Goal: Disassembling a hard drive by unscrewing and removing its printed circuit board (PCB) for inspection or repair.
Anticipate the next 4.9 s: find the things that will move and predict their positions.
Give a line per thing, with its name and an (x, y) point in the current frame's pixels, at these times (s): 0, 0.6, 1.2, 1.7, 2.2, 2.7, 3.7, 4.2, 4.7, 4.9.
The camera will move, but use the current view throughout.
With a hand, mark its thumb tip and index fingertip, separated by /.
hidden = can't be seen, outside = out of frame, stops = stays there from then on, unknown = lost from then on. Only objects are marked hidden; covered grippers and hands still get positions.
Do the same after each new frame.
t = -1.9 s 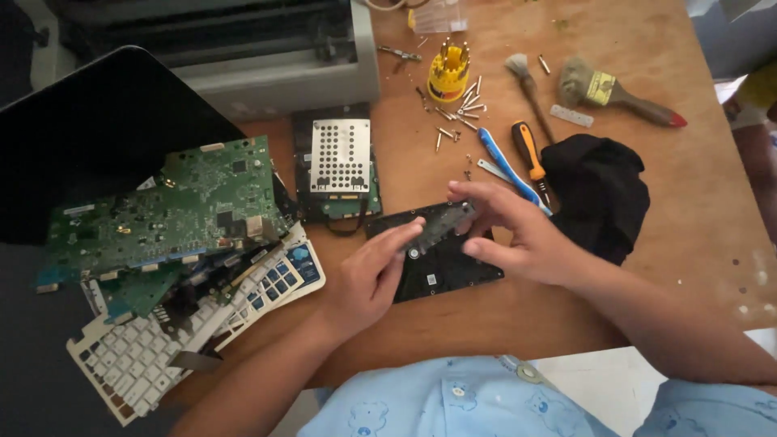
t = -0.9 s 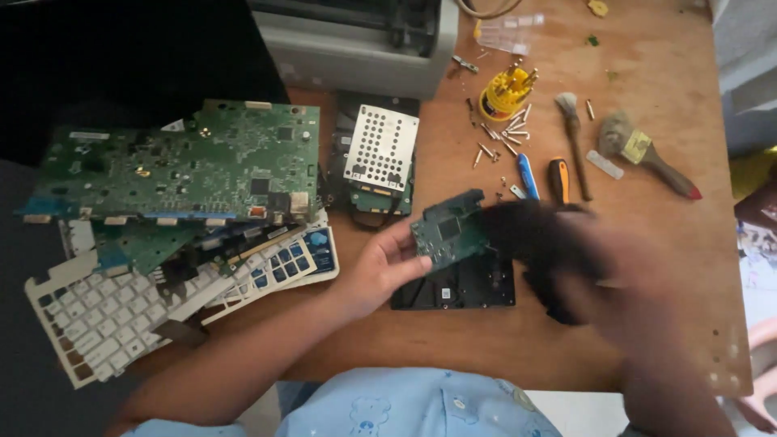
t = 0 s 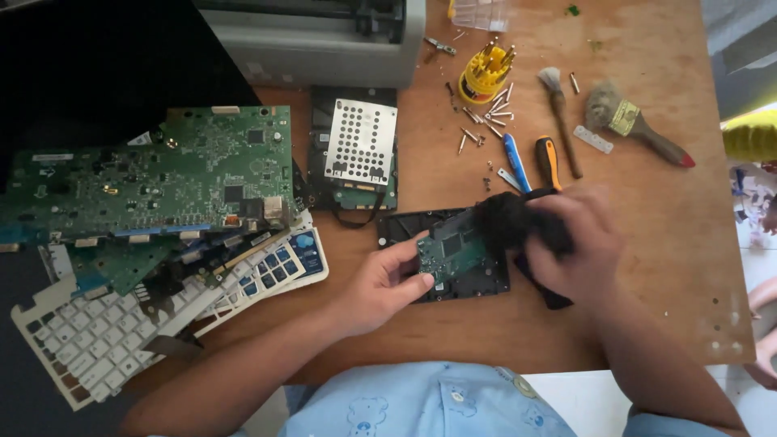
small green hard drive circuit board: (455, 251) (443, 258) (441, 254) (444, 241) (447, 233) (442, 241) (433, 223) (428, 214) (430, 220) (430, 223)
black cloth: (529, 233) (527, 226) (516, 220) (501, 215) (541, 244) (547, 232) (492, 202) (483, 212) (491, 206) (513, 213)
left hand: (433, 280)/(440, 238) (441, 284)/(446, 238) (439, 281)/(441, 233) (429, 272)/(431, 228) (432, 281)/(438, 230) (430, 276)/(438, 231) (409, 243)/(414, 207) (395, 239)/(399, 202) (404, 244)/(408, 205) (407, 248)/(412, 210)
right hand: (531, 227)/(532, 196) (483, 272)/(461, 234) (485, 263)/(472, 228) (494, 245)/(497, 210) (460, 292)/(438, 263) (469, 263)/(456, 243) (484, 251)/(466, 210) (492, 235)/(475, 203) (490, 236)/(470, 215) (481, 249)/(456, 231)

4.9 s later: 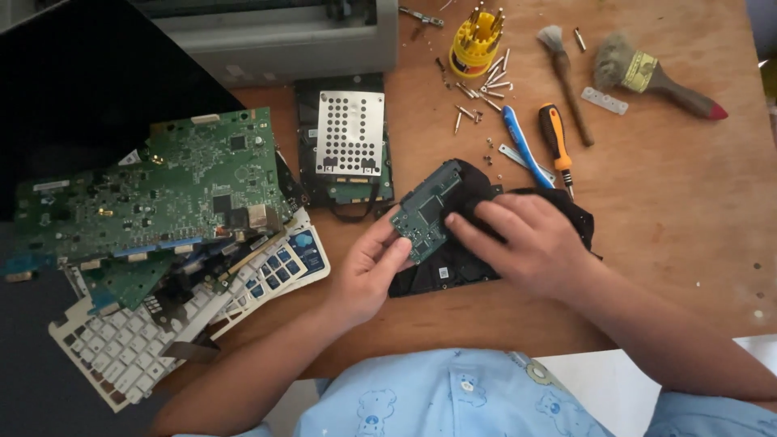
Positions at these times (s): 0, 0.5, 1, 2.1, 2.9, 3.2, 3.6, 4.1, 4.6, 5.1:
small green hard drive circuit board: (427, 214) (424, 208) (428, 209) (438, 238) (441, 229) (450, 228) (422, 204) (425, 208) stops
black cloth: (504, 200) (523, 203) (494, 190) (545, 218) (487, 201) (511, 212) (554, 214) (551, 210) (547, 221) (542, 218)
left hand: (405, 242)/(408, 201) (398, 236)/(403, 196) (397, 233)/(401, 195) (427, 265)/(434, 229) (421, 248)/(429, 212) (412, 246)/(420, 209) (396, 233)/(393, 193) (401, 239)/(399, 198) stops
right hand: (476, 240)/(449, 222) (477, 240)/(451, 220) (499, 213)/(485, 185) (460, 255)/(447, 240) (488, 212)/(487, 195) (501, 218)/(498, 190) (485, 266)/(458, 226) (477, 246)/(456, 207) (464, 250)/(450, 212) (467, 273)/(444, 226)

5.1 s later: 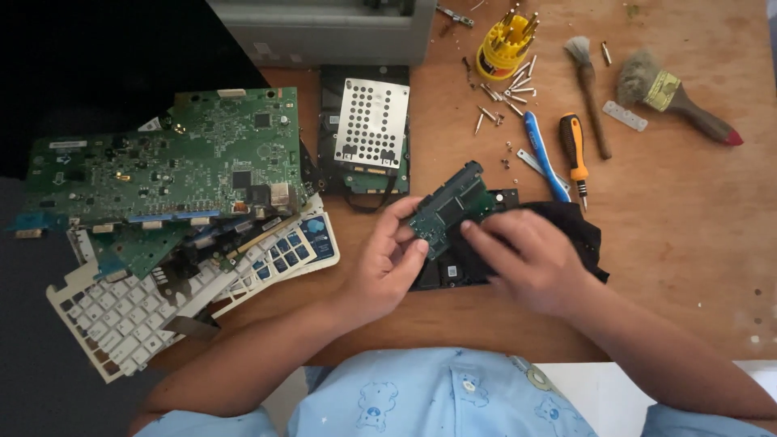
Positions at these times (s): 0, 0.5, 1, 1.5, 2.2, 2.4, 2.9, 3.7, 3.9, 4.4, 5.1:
small green hard drive circuit board: (449, 211) (448, 210) (461, 217) (467, 218) (451, 205) (455, 205) (447, 211) (456, 240) (430, 238) (450, 225) (432, 227)
black cloth: (568, 231) (571, 231) (560, 237) (570, 236) (569, 234) (563, 238) (512, 214) (515, 244) (478, 245) (539, 257) (546, 254)
left hand: (421, 243)/(424, 201) (421, 240)/(423, 199) (434, 254)/(447, 201) (440, 262)/(450, 203) (428, 248)/(419, 191) (430, 247)/(421, 188) (422, 251)/(417, 199) (431, 268)/(450, 203) (421, 239)/(448, 214) (399, 239)/(432, 233) (390, 235)/(439, 218)
right hand: (488, 279)/(466, 230) (483, 263)/(471, 220) (463, 274)/(453, 246) (475, 261)/(471, 238) (482, 256)/(470, 231) (467, 283)/(447, 257) (504, 245)/(487, 212) (492, 259)/(481, 232) (463, 256)/(446, 235) (444, 315)/(425, 261) (446, 285)/(429, 257)

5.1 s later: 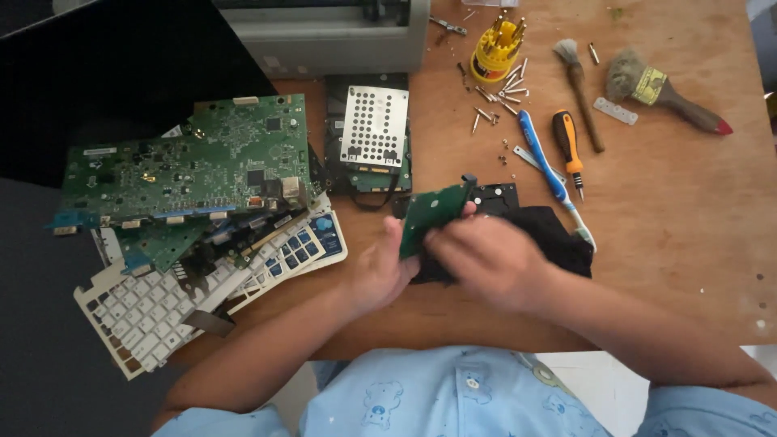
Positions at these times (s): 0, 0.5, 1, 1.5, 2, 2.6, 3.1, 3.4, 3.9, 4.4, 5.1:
small green hard drive circuit board: (433, 217) (425, 210) (456, 232) (508, 213) (498, 220) (498, 214) (496, 212) (501, 212) (501, 210) (497, 206) (486, 211)
black cloth: (544, 239) (549, 230) (676, 245) (671, 214) stops
left hand: (394, 226)/(440, 210) (388, 200)/(449, 188) (461, 271)/(450, 182) (495, 275)/(470, 174) (447, 230)/(459, 222) (452, 221)/(465, 195) (442, 209)/(449, 182) (444, 210)/(448, 185) (445, 210)/(448, 186) (444, 209)/(449, 185) (471, 242)/(468, 205)
right hand: (447, 265)/(431, 241) (487, 285)/(456, 249) (688, 189)/(695, 148) (518, 229)/(510, 205) (581, 223)/(499, 212) (516, 257)/(510, 205) (510, 247)/(518, 203) (519, 246)/(516, 200) (518, 242)/(519, 199) (512, 241)/(513, 195) (480, 257)/(513, 194)

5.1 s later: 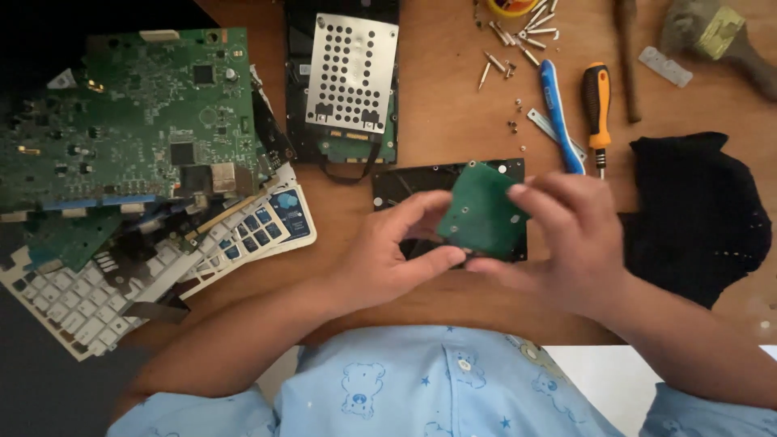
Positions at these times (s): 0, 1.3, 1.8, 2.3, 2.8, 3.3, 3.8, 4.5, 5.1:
small green hard drive circuit board: (483, 212) (481, 258) (499, 214) (494, 209) (492, 209) (492, 210) (492, 210) (491, 211) (497, 204)
left hand: (460, 255)/(460, 202) (446, 247)/(464, 200) (458, 261)/(470, 231) (462, 289)/(473, 244) (465, 279)/(469, 240) (464, 280)/(468, 244) (454, 276)/(468, 242) (453, 266)/(469, 246) (469, 296)/(496, 238)
right hand: (470, 263)/(519, 192) (501, 249)/(491, 205) (524, 212)/(526, 165) (514, 203)/(523, 161) (512, 207)/(520, 157) (524, 243)/(519, 163) (520, 243)/(517, 164) (519, 248)/(521, 163) (636, 105)/(631, 89)

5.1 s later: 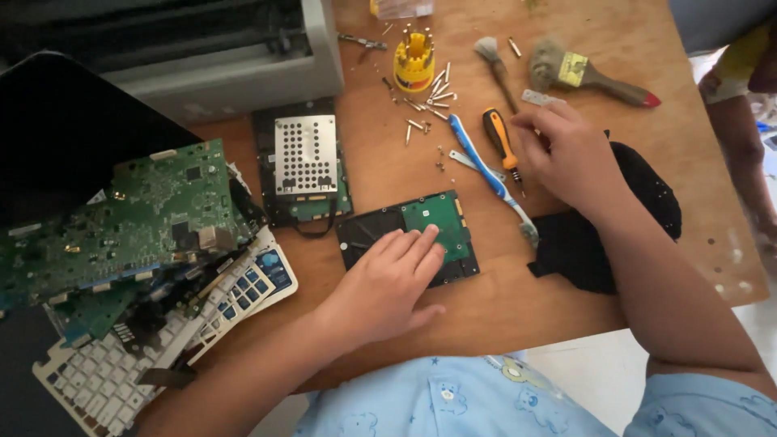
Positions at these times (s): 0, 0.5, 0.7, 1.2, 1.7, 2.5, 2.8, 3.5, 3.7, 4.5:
orange and black screwdriver: (499, 138) (512, 98) (532, 114) (477, 185) (469, 189) (476, 215) (466, 225) (480, 215) (481, 217) (467, 200)
left hand: (436, 310)/(440, 252) (458, 294)/(448, 233) (457, 287)/(446, 228) (456, 278)/(445, 227) (453, 280)/(441, 229) (451, 284)/(441, 230) (451, 283)/(441, 230) (450, 282)/(440, 229) (452, 281)/(439, 234) (452, 284)/(443, 229)
right hand: (521, 131)/(513, 122) (519, 133)/(545, 69) (508, 140)/(529, 100) (461, 192)/(456, 171) (463, 193)/(455, 175) (455, 211)/(447, 201) (453, 220)/(438, 201) (468, 216)/(450, 198) (480, 215)/(447, 200) (446, 199)/(440, 185)

